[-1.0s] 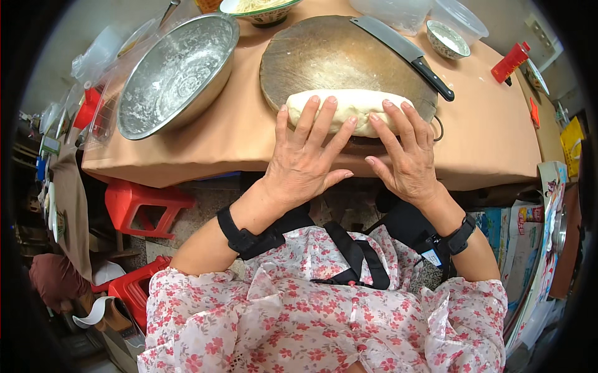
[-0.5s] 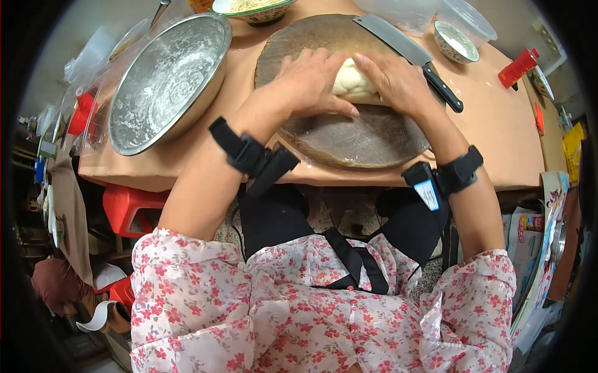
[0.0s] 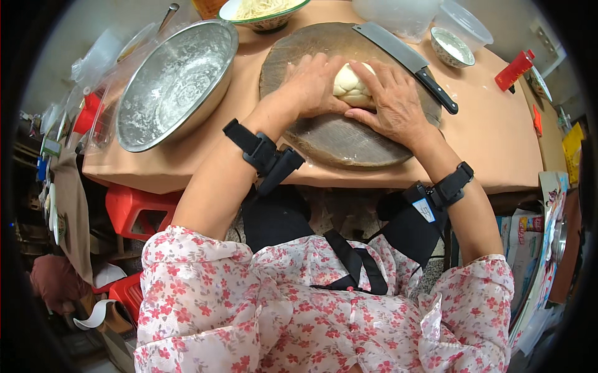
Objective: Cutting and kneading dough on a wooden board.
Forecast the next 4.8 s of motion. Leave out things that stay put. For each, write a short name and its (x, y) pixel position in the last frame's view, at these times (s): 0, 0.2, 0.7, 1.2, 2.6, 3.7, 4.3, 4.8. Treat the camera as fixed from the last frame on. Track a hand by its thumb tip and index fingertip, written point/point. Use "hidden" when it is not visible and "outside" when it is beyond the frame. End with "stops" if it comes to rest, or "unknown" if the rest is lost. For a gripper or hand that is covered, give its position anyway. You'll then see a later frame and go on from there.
white dough log: (350, 86) (354, 96) (354, 122) (352, 106) (353, 127) (354, 118) (355, 95) (358, 97)
left hand: (345, 110)/(345, 63) (345, 118)/(343, 78) (342, 143)/(343, 97) (350, 119)/(351, 79) (359, 152)/(348, 105) (348, 149)/(353, 102) (374, 93)/(341, 77) (367, 103)/(361, 70)
right hand: (349, 109)/(351, 64) (359, 117)/(354, 73) (359, 143)/(356, 99) (354, 100)/(360, 84) (351, 122)/(361, 98) (350, 142)/(370, 97) (359, 69)/(374, 93) (361, 91)/(365, 66)

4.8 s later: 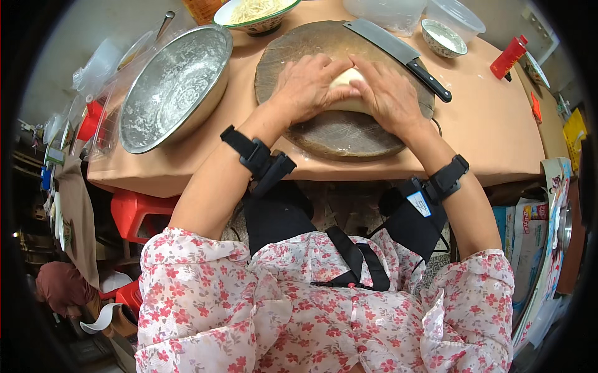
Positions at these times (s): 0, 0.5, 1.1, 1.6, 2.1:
white dough log: (349, 90) (350, 109) (348, 106) (345, 85) (348, 91)
left hand: (358, 95)/(351, 64) (344, 132)/(347, 88) (343, 141)/(347, 86) (362, 97)/(342, 67) (355, 109)/(344, 67)
right hand: (351, 84)/(355, 60) (359, 131)/(360, 87) (353, 119)/(355, 84) (349, 61)/(356, 68) (358, 76)/(358, 64)

